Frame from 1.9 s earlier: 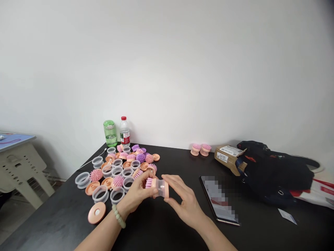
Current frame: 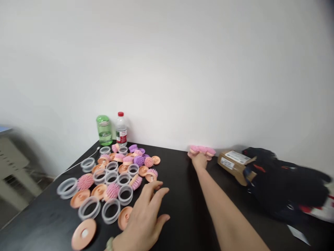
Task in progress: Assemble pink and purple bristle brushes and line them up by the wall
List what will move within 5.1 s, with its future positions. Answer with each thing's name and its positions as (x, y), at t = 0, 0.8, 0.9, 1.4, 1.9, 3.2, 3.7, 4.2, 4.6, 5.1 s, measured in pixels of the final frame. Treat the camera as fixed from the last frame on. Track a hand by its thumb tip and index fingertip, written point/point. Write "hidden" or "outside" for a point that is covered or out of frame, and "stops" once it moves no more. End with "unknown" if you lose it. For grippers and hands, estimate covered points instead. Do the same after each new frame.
pink bristle brush head: (151, 175) (155, 184) (158, 188) (173, 198) (180, 207) (172, 208) (175, 225) (173, 214) (178, 216) (177, 225)
clear plastic brush body: (125, 195) (125, 195) (125, 195) (127, 196) (156, 204) (158, 203) (159, 214) (158, 205) (162, 207) (162, 211)
left hand: (160, 213)/(168, 192) (162, 206)/(162, 208) (149, 195)/(150, 194) (121, 199)/(129, 187) (153, 211)/(159, 190) (171, 222)/(165, 195) (168, 229)/(166, 209) (170, 225)/(165, 197) (175, 227)/(171, 200) (170, 214)/(169, 204)
right hand: (190, 153)/(194, 152) (157, 189)/(152, 181) (159, 192)/(157, 185) (168, 203)/(171, 193) (175, 208)/(176, 193) (172, 212)/(172, 192) (177, 222)/(171, 208) (170, 227)/(175, 189) (172, 216)/(171, 203) (183, 218)/(170, 216)

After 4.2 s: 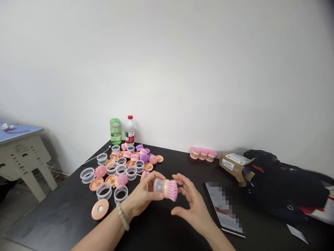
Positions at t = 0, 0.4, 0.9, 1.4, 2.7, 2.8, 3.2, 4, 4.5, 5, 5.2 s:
pink bristle brush head: (171, 190) (175, 193) (174, 198) (176, 192) (126, 159) (129, 162) (143, 172) (160, 187) (160, 190) stops
clear plastic brush body: (160, 187) (164, 190) (163, 192) (165, 190) (133, 163) (138, 166) (153, 175) (169, 190) stops
round peach brush cap: (132, 200) (132, 200) (132, 200) (132, 200) (132, 200) (132, 200) (157, 197) (173, 191) stops
left hand: (168, 199)/(166, 182) (172, 201)/(170, 185) (169, 193)/(170, 189) (163, 186)/(166, 176) (135, 159)/(131, 154) (139, 163)/(134, 155) (151, 172)/(149, 166) (167, 198)/(163, 179) (167, 204)/(164, 183) stops
right hand: (169, 206)/(175, 177) (172, 199)/(171, 188) (181, 199)/(169, 194) (174, 198)/(174, 181) (144, 211)/(142, 196) (134, 216)/(134, 196) (161, 207)/(155, 191) (173, 197)/(171, 182) (172, 196)/(169, 185) (171, 198)/(173, 174) (176, 189)/(176, 174)

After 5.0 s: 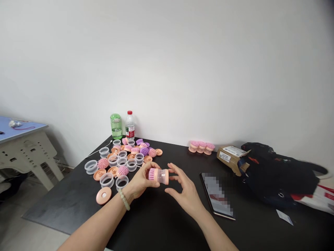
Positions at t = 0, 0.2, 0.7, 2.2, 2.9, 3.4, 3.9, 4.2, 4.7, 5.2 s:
pink bristle brush head: (153, 175) (154, 176) (155, 177) hidden (186, 144) stops
clear plastic brush body: (162, 176) (163, 178) (164, 180) hidden (185, 147) stops
round peach brush cap: (166, 177) (168, 178) (169, 181) hidden (184, 149) stops
pink bristle brush head: (152, 153) (152, 153) (152, 153) (152, 153) (151, 153) (161, 169) (175, 172) (174, 175) (169, 178) (166, 184)
clear plastic brush body: (131, 165) (131, 165) (131, 165) (131, 165) (131, 165) (142, 169) (156, 174) (158, 176) (158, 177) (157, 182)
left hand: (163, 187)/(160, 170) (163, 188)/(160, 171) (164, 189)/(161, 172) (158, 193)/(167, 179) (138, 167)/(146, 162) (131, 167)/(133, 161) (156, 181)/(158, 162) (164, 183)/(161, 172) (166, 184)/(163, 172) (164, 177)/(162, 180)
right hand: (167, 185)/(170, 165) (172, 178)/(172, 165) (171, 180)/(170, 168) unknown

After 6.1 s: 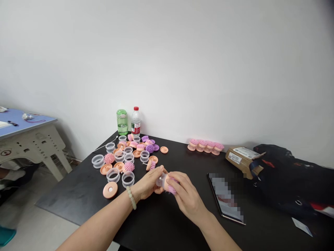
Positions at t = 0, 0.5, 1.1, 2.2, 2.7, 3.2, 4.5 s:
pink bristle brush head: (170, 185) (176, 179) (177, 179) (169, 210) (167, 210) (166, 215) (156, 164)
clear plastic brush body: (161, 181) (166, 176) (166, 177) hidden hidden hidden (164, 168)
round peach brush cap: (153, 160) (153, 160) (153, 160) (153, 160) (153, 160) (153, 160) (166, 162)
left hand: (166, 165)/(167, 177) (173, 180)/(170, 173) (174, 183)/(168, 174) (174, 234)/(181, 216) (169, 235)/(180, 221) (164, 243)/(175, 221) (166, 175)/(163, 162)
right hand: (176, 187)/(166, 182) (170, 182)/(174, 176) (172, 182)/(174, 174) (158, 166)/(154, 155) (158, 164)/(156, 153) (159, 164)/(156, 155) (164, 167)/(162, 159)

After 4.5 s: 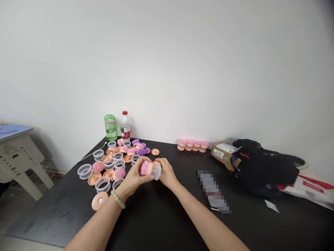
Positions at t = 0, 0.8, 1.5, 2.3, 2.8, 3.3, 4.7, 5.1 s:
pink bristle brush head: (147, 169) (156, 179) (158, 181) (156, 179) (157, 180) (158, 184) (154, 178) (155, 179)
clear plastic brush body: (156, 172) (166, 183) (167, 185) (166, 181) (165, 184) (168, 187) (163, 180) (165, 181)
round peach brush cap: (158, 165) (172, 185) (174, 186) (173, 181) (171, 185) (174, 185) (169, 181) (170, 182)
left hand: (157, 178)/(154, 165) (166, 189)/(160, 174) (171, 193)/(163, 178) (167, 187)/(161, 177) (167, 187)/(160, 179) (170, 201)/(163, 179) (167, 189)/(160, 173) (166, 190)/(160, 174)
right hand: (156, 170)/(154, 162) (164, 194)/(167, 178) (162, 197)/(167, 174) (170, 190)/(171, 172) (169, 193)/(169, 175) (169, 184)/(167, 183) (170, 183)/(170, 169) (170, 184)/(167, 172)

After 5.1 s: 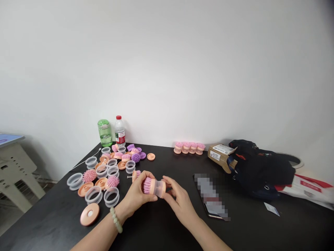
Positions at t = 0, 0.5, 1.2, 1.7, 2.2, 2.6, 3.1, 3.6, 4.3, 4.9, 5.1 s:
pink bristle brush head: (136, 176) (136, 176) (136, 176) (136, 176) (136, 176) (137, 176) (139, 176) (160, 183) (160, 184) stops
clear plastic brush body: (130, 167) (130, 167) (130, 167) (130, 167) (129, 168) (135, 160) (151, 192) (152, 193) (152, 189) stops
left hand: (160, 198)/(153, 181) (153, 196)/(152, 173) (152, 190)/(149, 166) (152, 196)/(155, 172) (162, 211)/(163, 204) (147, 185)/(150, 182) (134, 177)/(140, 170) (157, 193)/(153, 172) (159, 200)/(153, 186) stops
right hand: (164, 191)/(162, 178) (153, 195)/(152, 182) (171, 151)/(173, 149) (169, 154)/(173, 149) (128, 171)/(127, 166) (138, 162)/(137, 163) (156, 194)/(151, 186) (159, 186)/(160, 175) (159, 188)/(160, 178) (159, 192)/(161, 177) (160, 192)/(163, 175)

